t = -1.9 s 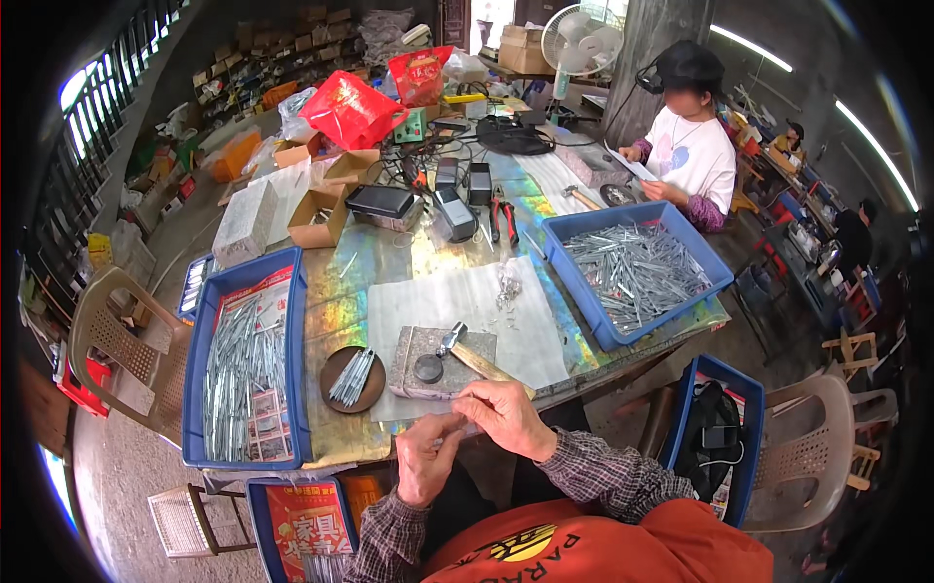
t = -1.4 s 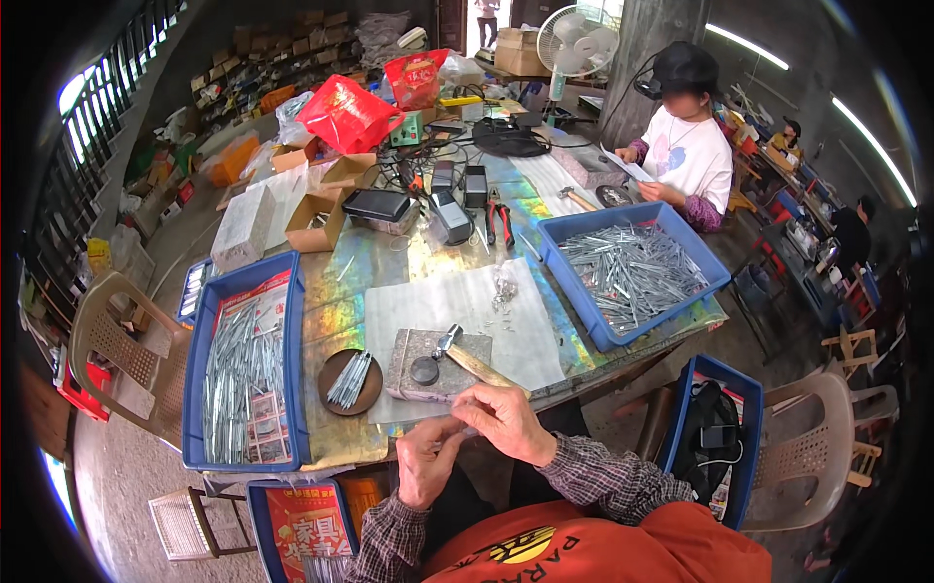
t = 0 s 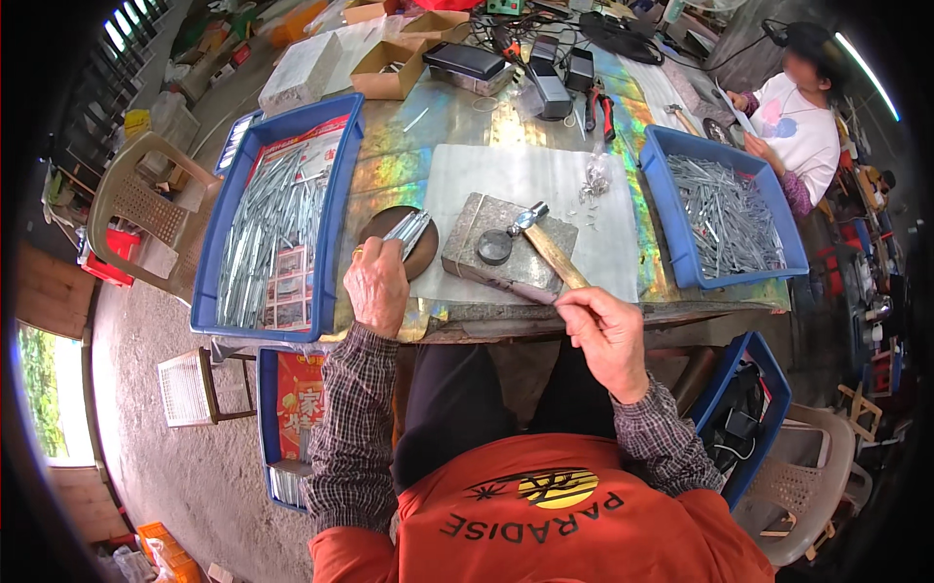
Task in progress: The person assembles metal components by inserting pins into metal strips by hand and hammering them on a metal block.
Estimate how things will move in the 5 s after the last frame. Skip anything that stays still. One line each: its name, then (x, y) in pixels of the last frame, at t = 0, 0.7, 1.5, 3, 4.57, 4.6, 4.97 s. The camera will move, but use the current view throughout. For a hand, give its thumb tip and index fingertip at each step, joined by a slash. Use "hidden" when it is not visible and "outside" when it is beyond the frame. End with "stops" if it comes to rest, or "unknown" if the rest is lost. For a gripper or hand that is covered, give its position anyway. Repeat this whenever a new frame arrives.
bundle of silver metal strips: (404, 238) (407, 234) (413, 229) (397, 205) (357, 278) (354, 293) (287, 415)
left hand: (395, 254)/(397, 248) (403, 250)/(391, 234) (399, 246)/(388, 227) (413, 211)/(399, 207) (414, 247)/(410, 256) (418, 260)/(413, 268) (335, 380)/(329, 378)
right hand: (564, 309)/(562, 305) (623, 259)/(622, 255) (607, 266)/(607, 264) (603, 266)/(605, 264) (611, 265)/(612, 263) (611, 266)/(612, 263) (621, 251)/(624, 244)

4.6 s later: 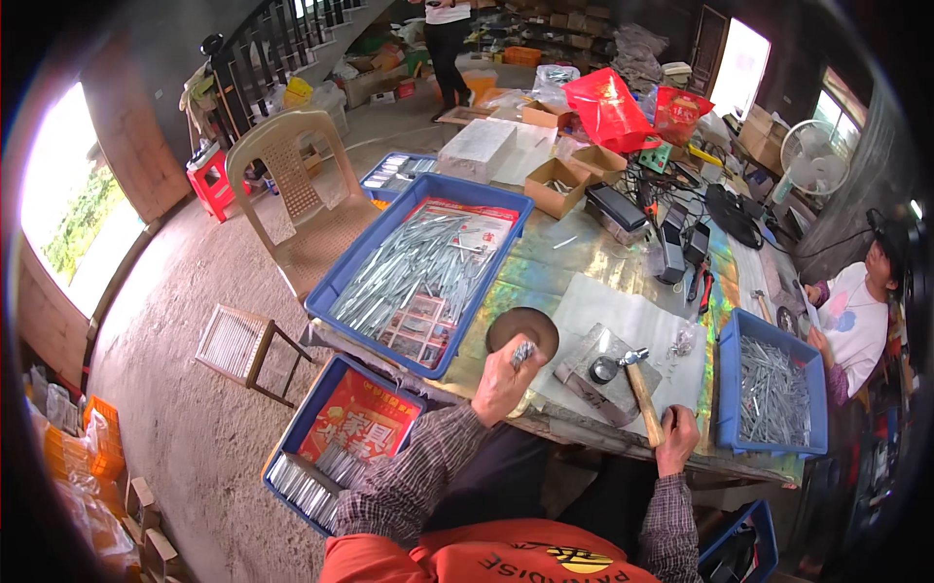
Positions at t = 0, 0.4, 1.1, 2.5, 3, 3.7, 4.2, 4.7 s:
bundle of silver metal strips: (521, 354) (397, 416) (318, 473) (338, 458) (339, 462) (350, 467) hidden hidden
left hand: (540, 354)/(532, 358) (411, 417)/(404, 413) (328, 470)/(315, 471) (339, 448)/(329, 436) (339, 454)/(325, 442) (345, 446)/(346, 441) (346, 437)/(349, 428) (371, 350)/(371, 344)
right hand: (668, 412)/(670, 410) (680, 402)/(683, 397) (694, 390)/(699, 382) (694, 394)/(701, 388) (690, 396)/(694, 393) (690, 400)/(694, 395) (672, 407)/(675, 404) (670, 407)/(673, 404)

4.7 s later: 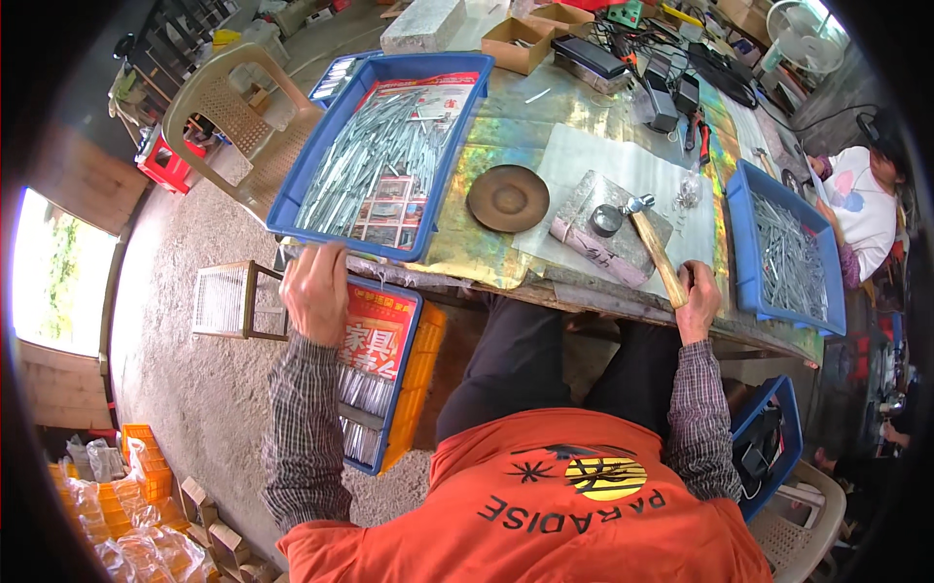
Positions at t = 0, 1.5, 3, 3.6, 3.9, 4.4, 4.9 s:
thin silver metal strip: hidden hidden hidden (418, 138) (506, 167) (540, 182) (545, 187)
left hand: (341, 251)/(339, 245) (391, 183)/(381, 182) (385, 172)/(383, 167) (426, 149)/(425, 143) (515, 176)/(515, 175) (548, 188)/(547, 184) (550, 191)/(551, 188)
right hand: (684, 270)/(687, 267) (678, 271)/(682, 271) (687, 256)/(690, 254) (683, 261)/(684, 252) (683, 267)/(683, 260) (679, 263)/(680, 257) (671, 254)/(675, 249)

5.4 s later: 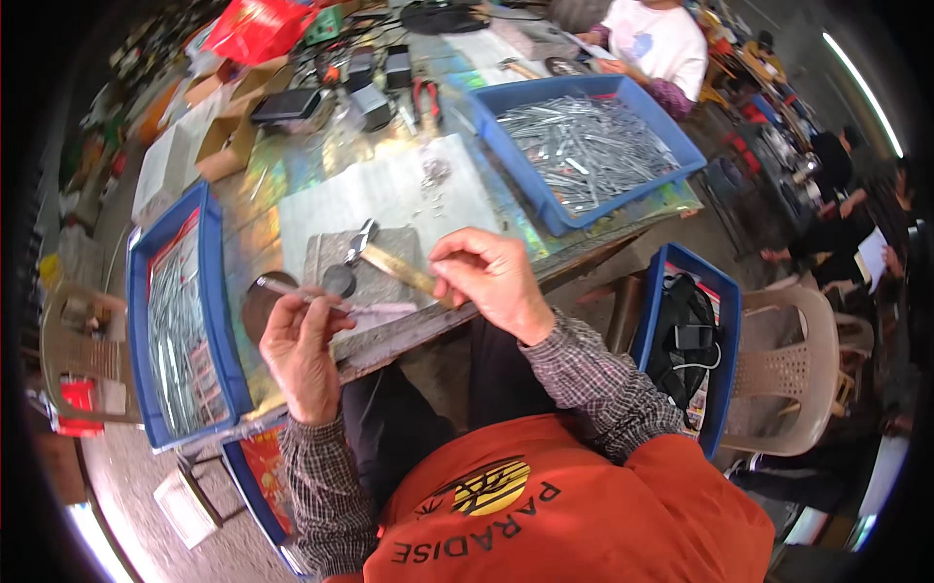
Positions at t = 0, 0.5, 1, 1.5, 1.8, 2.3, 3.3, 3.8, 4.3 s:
thin silver metal strip: (302, 294) (338, 302) (336, 313) (333, 314) (330, 315) (330, 326) (304, 270) (311, 267) (332, 275)
left hand: (319, 302)/(313, 296) (349, 308)/(343, 302) (340, 315)/(342, 303) (340, 319)/(340, 310) (344, 320)/(338, 316) (340, 329)/(338, 323) (320, 274)/(316, 268) (326, 276)/(325, 271) (336, 284)/(325, 274)
right hand: (439, 266)/(432, 261) (404, 310)/(404, 305) (392, 321)/(391, 316) (392, 320)/(396, 320) (390, 317)/(393, 320) (388, 328)/(394, 323) (395, 317)/(400, 311) (398, 315)/(404, 310) (376, 284)/(365, 267)

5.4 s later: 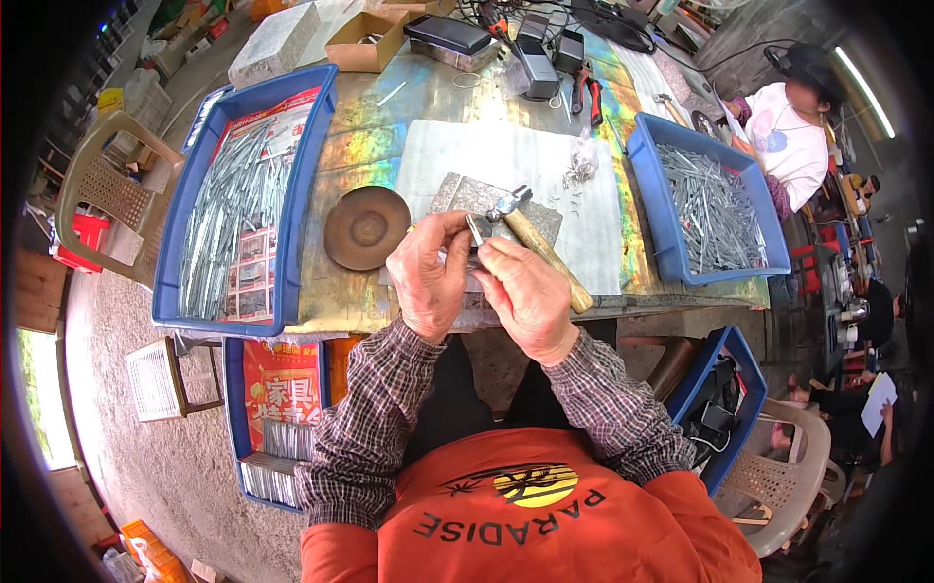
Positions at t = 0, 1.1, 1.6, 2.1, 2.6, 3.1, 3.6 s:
hammer with wooden handle: (537, 245) (540, 253) (542, 255) (566, 238) (550, 245) (548, 256) (548, 256)
thin silver metal strip: (476, 233) (486, 245) (486, 246) (479, 236) (413, 226) (494, 306) (500, 312)
left hand: (465, 232)/(463, 217) (469, 230)/(465, 221) (469, 235)/(467, 225) (465, 228)/(463, 218) (425, 218)/(430, 213) (489, 293)/(493, 283) (487, 322)/(492, 299)
right hand: (482, 273)/(487, 252) (568, 292)/(579, 258) (573, 295)/(580, 265) (586, 278)/(589, 255) (571, 279)/(577, 248) (505, 320)/(506, 280) (501, 317)/(501, 304)

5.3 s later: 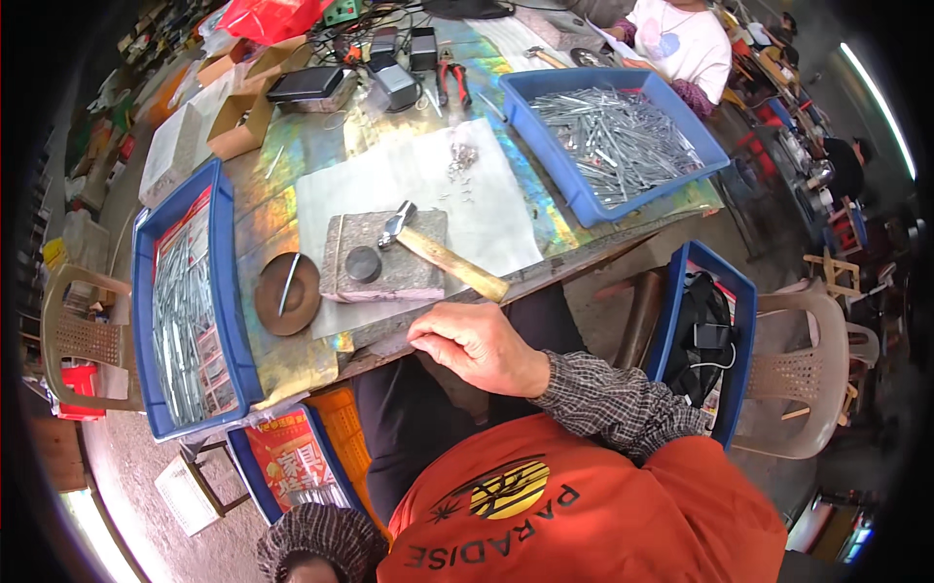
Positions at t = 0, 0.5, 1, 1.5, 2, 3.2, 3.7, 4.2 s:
right hand: (415, 344)/(411, 337) (479, 218)/(476, 212) (472, 199)/(474, 197) (479, 190)/(485, 191) (502, 203)/(502, 197) (506, 206)/(506, 201) (479, 221)/(479, 214) (482, 225)/(479, 218)

